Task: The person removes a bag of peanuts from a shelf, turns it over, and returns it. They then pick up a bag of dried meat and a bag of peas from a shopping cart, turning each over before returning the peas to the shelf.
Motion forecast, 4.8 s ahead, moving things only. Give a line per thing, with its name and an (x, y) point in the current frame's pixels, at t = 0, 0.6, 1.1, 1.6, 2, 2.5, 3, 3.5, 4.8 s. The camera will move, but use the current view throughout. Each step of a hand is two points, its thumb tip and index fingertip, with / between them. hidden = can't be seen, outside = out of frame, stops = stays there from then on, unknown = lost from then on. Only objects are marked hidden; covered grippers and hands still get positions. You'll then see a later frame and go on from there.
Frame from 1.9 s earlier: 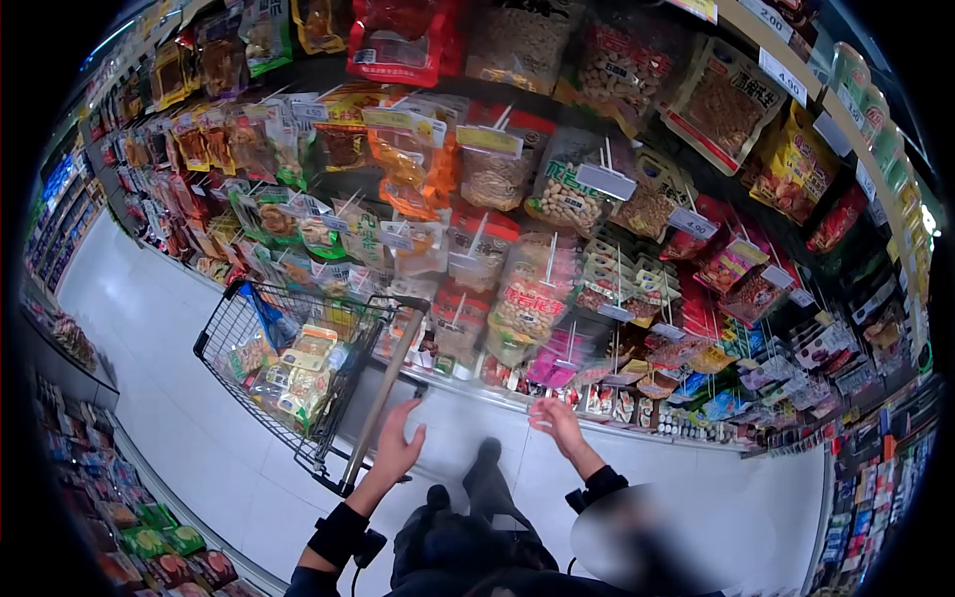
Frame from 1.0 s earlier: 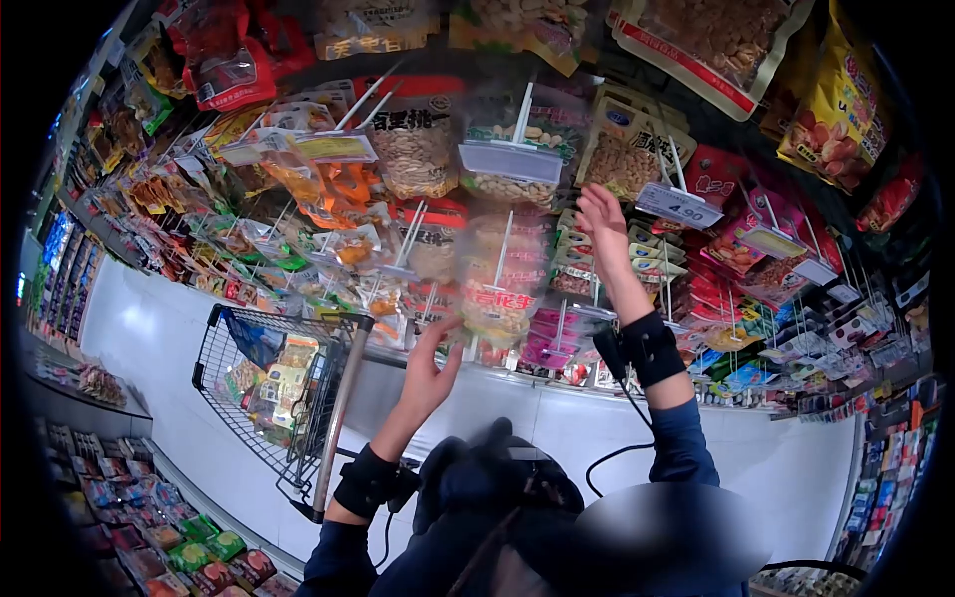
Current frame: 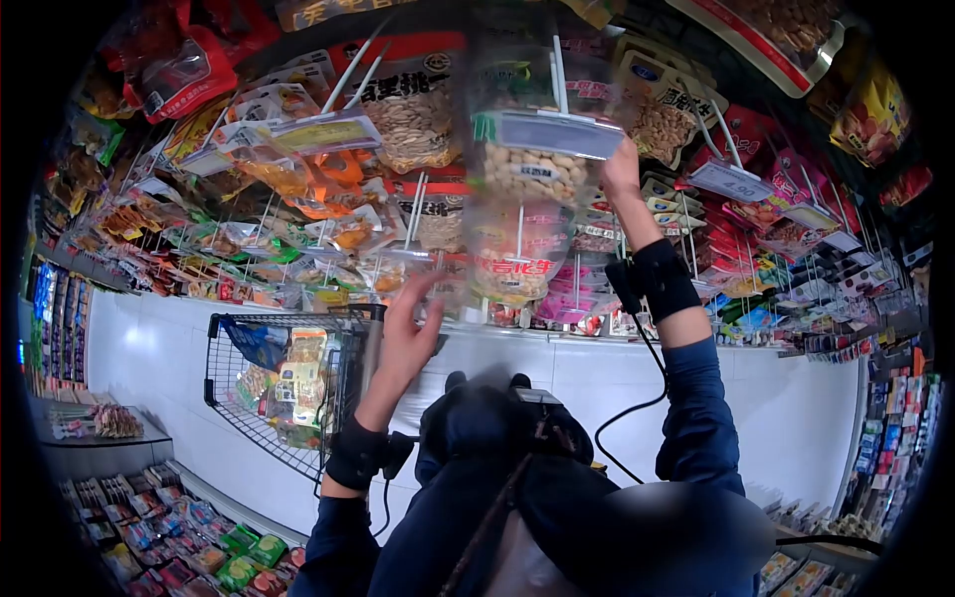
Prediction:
clear peanut bag with green lettering: (540, 137) (551, 214) (535, 262) (530, 281) (526, 283) (468, 293) (470, 295) (474, 289) (515, 286)
left hand: (437, 301)/(440, 276) (456, 297)/(453, 243) (495, 318)/(500, 297) (494, 318)/(502, 303) (453, 281)/(466, 289) (477, 313)/(510, 340) (490, 312)/(513, 351) (489, 299)/(521, 342) (442, 290)/(443, 303)
right hand: (599, 119)/(579, 118) (623, 184)/(597, 194) (602, 229)/(580, 236) (591, 241)/(570, 250) (583, 270)/(562, 266) (537, 299)/(523, 276) (541, 279)/(527, 261) (548, 273)/(535, 258) (572, 266)/(547, 260)

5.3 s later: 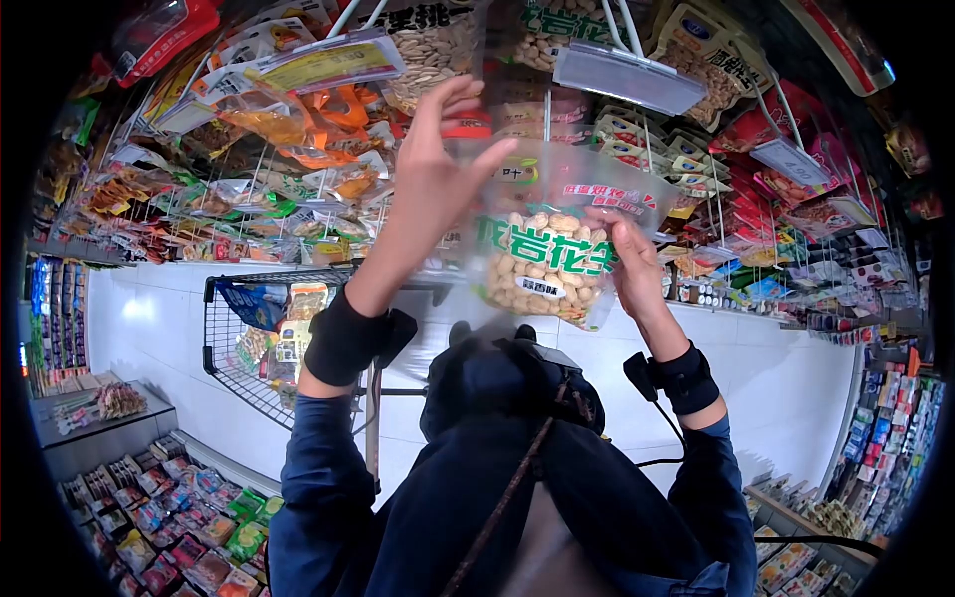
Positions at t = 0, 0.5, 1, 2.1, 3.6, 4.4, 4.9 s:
clear peanut bag with green lettering: (558, 236) (575, 206) (565, 171) (577, 104) (589, 51) (577, 56) (571, 73)
left hand: (507, 142)/(471, 86) (532, 124)/(543, 117) (545, 80)/(549, 72) (586, 59)/(583, 43) (606, 47)/(588, 44) (578, 11)/(573, 3) (510, 104)/(503, 101)
right hand: (622, 223)/(589, 212) (645, 198)/(613, 185) (628, 113)/(631, 97) (658, 86)/(659, 70) (650, 73)/(671, 75) (633, 26)/(637, 31) (633, 129)/(630, 117)

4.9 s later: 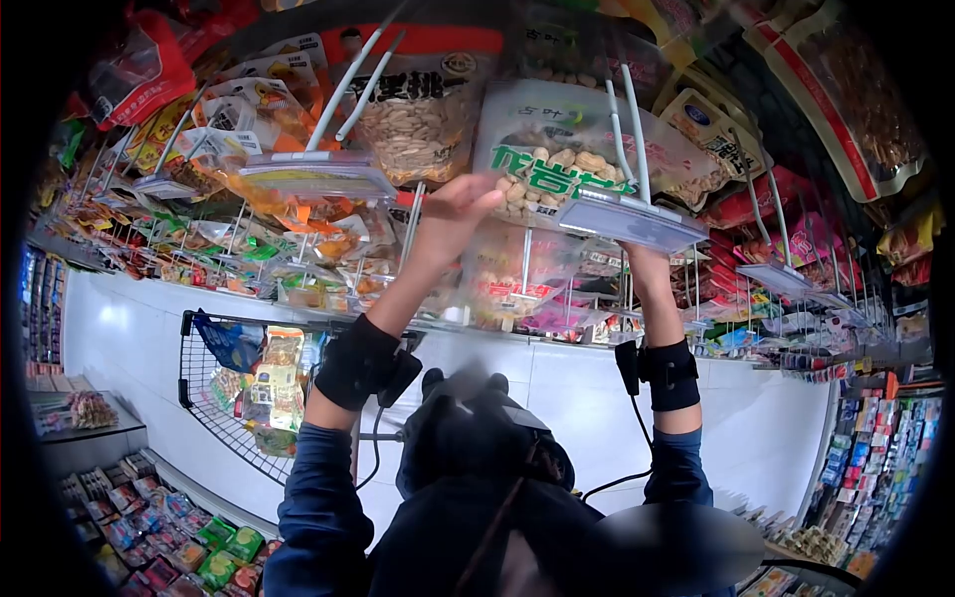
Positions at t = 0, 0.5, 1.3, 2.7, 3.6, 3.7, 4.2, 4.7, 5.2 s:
clear peanut bag with green lettering: (564, 161) (558, 145) (558, 124) (553, 142) stops
left hand: (500, 195)/(492, 187) (498, 175)/(497, 175) (487, 170)/(477, 149) (292, 316)/(300, 291) (273, 357)/(279, 333) (272, 370)/(277, 345) (310, 476)/(304, 449) (291, 557)/(283, 536) (256, 577)/(252, 560)
right hand: (620, 220)/(618, 206) (627, 201)/(620, 191) (633, 196)/(631, 178) (590, 289)/(552, 272) (500, 335)/(469, 324) (506, 345)/(474, 333) (519, 450)/(487, 436) (442, 508)/(424, 494) (328, 545)/(322, 540)

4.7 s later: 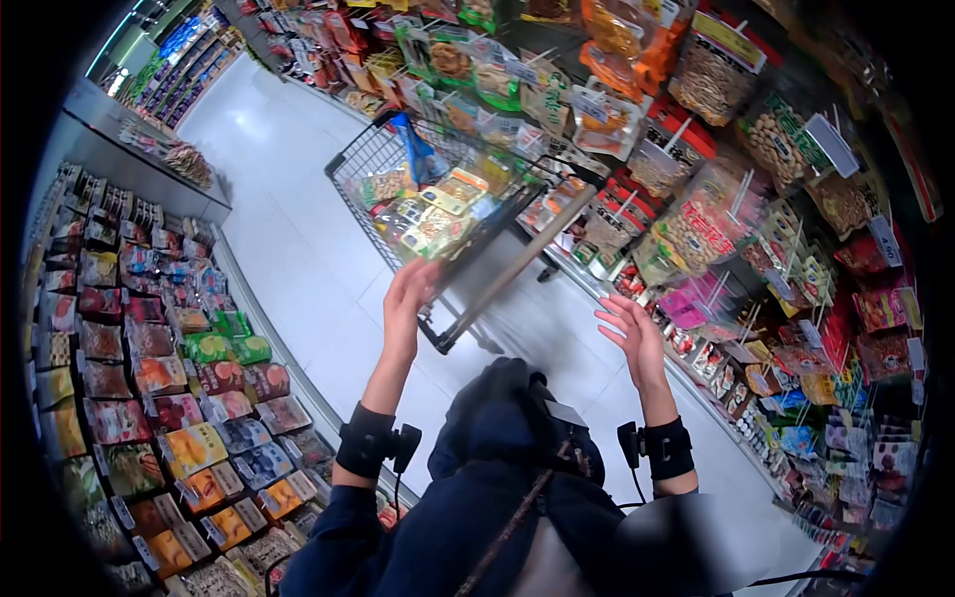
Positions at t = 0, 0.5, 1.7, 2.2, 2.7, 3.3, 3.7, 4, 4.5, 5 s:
cream and orange peanut pouch: (455, 191) (455, 191) (455, 191) (455, 191) (455, 191) (455, 191) (455, 191) (461, 196) (430, 170) (365, 173)
left hand: (420, 276)/(424, 259) (313, 302)/(323, 288) (281, 238)/(291, 231) (329, 198)/(339, 189) (387, 172)/(392, 174) (406, 165)/(407, 173) (424, 175)/(426, 179) (438, 186)/(439, 188) (396, 145)/(396, 148) (307, 117)/(306, 119)
right hand: (638, 304)/(613, 297) (476, 292)/(462, 292) (390, 201)/(380, 206) (438, 192)/(428, 196) (436, 179)/(431, 183) (438, 192)/(431, 195) (434, 200)/(428, 203) (433, 198)/(428, 200) (415, 205)/(418, 203) (336, 165)/(352, 143)

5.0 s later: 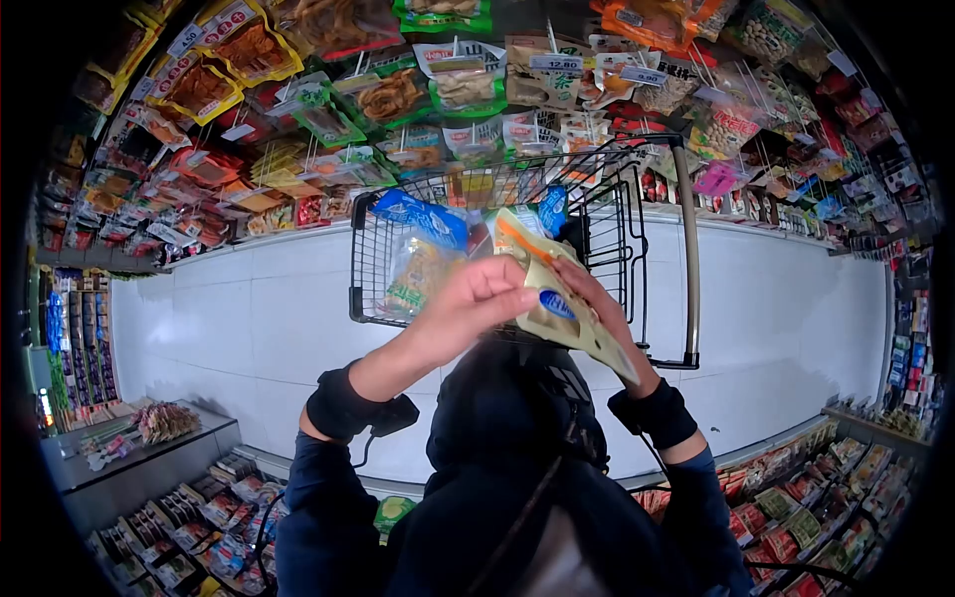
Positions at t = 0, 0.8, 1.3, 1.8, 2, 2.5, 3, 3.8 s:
cream and orange peanut pouch: (558, 291) (565, 277) (546, 246) (551, 233) (552, 231) (550, 231) (525, 194) (591, 258)
left hand: (532, 292)/(529, 297) (514, 317)/(524, 266) (501, 285)/(504, 238) (499, 276)/(500, 232) (498, 279)/(497, 232) (497, 277)/(495, 232) (503, 254)/(496, 211) (523, 271)/(524, 214)
right hand: (561, 315)/(558, 271) (596, 309)/(584, 273) (603, 308)/(589, 259) (595, 296)/(591, 247) (595, 293)/(593, 245) (590, 295)/(588, 249) (598, 277)/(616, 224) (633, 284)/(620, 255)

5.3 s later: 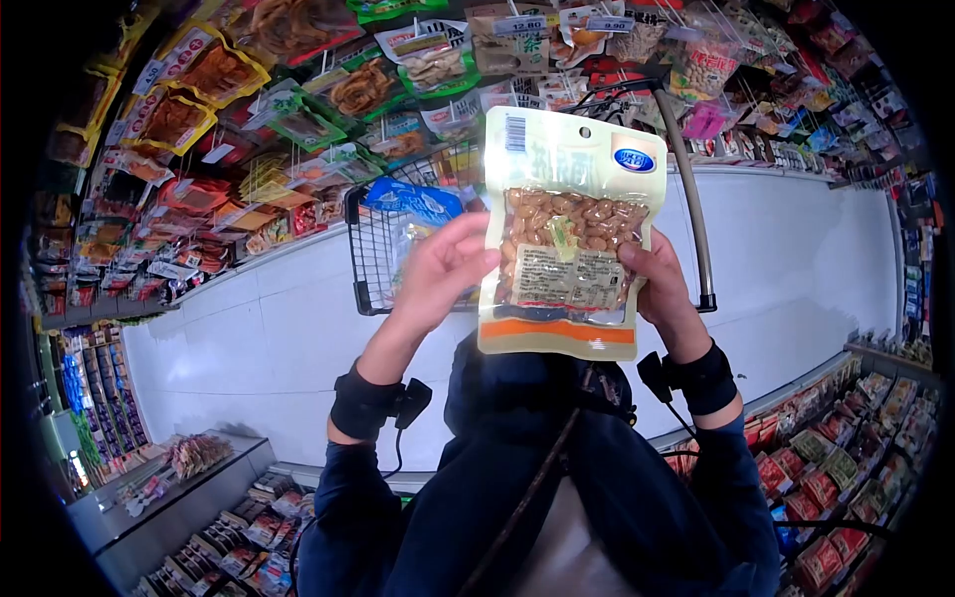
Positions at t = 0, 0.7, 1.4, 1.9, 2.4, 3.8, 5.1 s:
cream and orange peanut pouch: (569, 234) (615, 234) (757, 293) (810, 341) (840, 333) (858, 136) (819, 43)
left hand: (495, 256)/(504, 220) (551, 237)/(561, 215) (719, 293)/(718, 283) (803, 378)/(819, 333) (822, 354)/(838, 346) (854, 148)/(850, 148) (819, 24)/(812, 24)
right hand: (623, 247)/(601, 218) (662, 250)/(642, 228) (785, 311)/(763, 281) (824, 357)/(816, 336) (844, 352)/(836, 329) (870, 155)/(859, 145) (829, 53)/(819, 49)

